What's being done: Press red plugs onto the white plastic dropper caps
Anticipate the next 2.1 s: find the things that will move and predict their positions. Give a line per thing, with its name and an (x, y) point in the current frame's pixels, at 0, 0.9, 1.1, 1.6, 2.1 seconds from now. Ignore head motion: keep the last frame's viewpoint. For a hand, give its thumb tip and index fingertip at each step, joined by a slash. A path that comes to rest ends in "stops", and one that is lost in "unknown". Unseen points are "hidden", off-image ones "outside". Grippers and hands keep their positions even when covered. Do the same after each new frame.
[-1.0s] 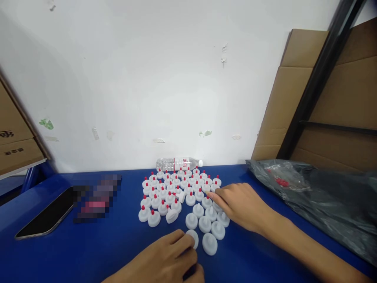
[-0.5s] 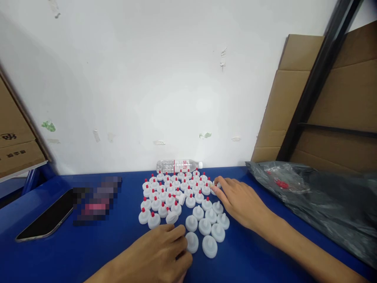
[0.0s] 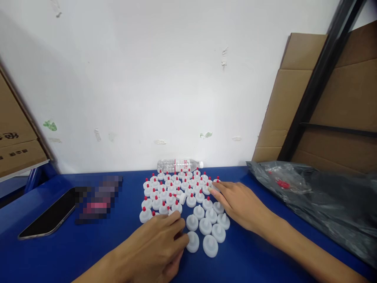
white plastic dropper cap: (216, 188) (219, 189) (210, 200) hidden hidden
left hand: (179, 251)/(177, 255) (177, 238)/(176, 244) (172, 225)/(177, 228) (176, 241)/(181, 254) (176, 228)/(171, 240)
right hand: (212, 190)/(214, 193) (213, 191)/(214, 188) (211, 202)/(203, 199) (200, 246)/(200, 262) (196, 249)/(193, 246)

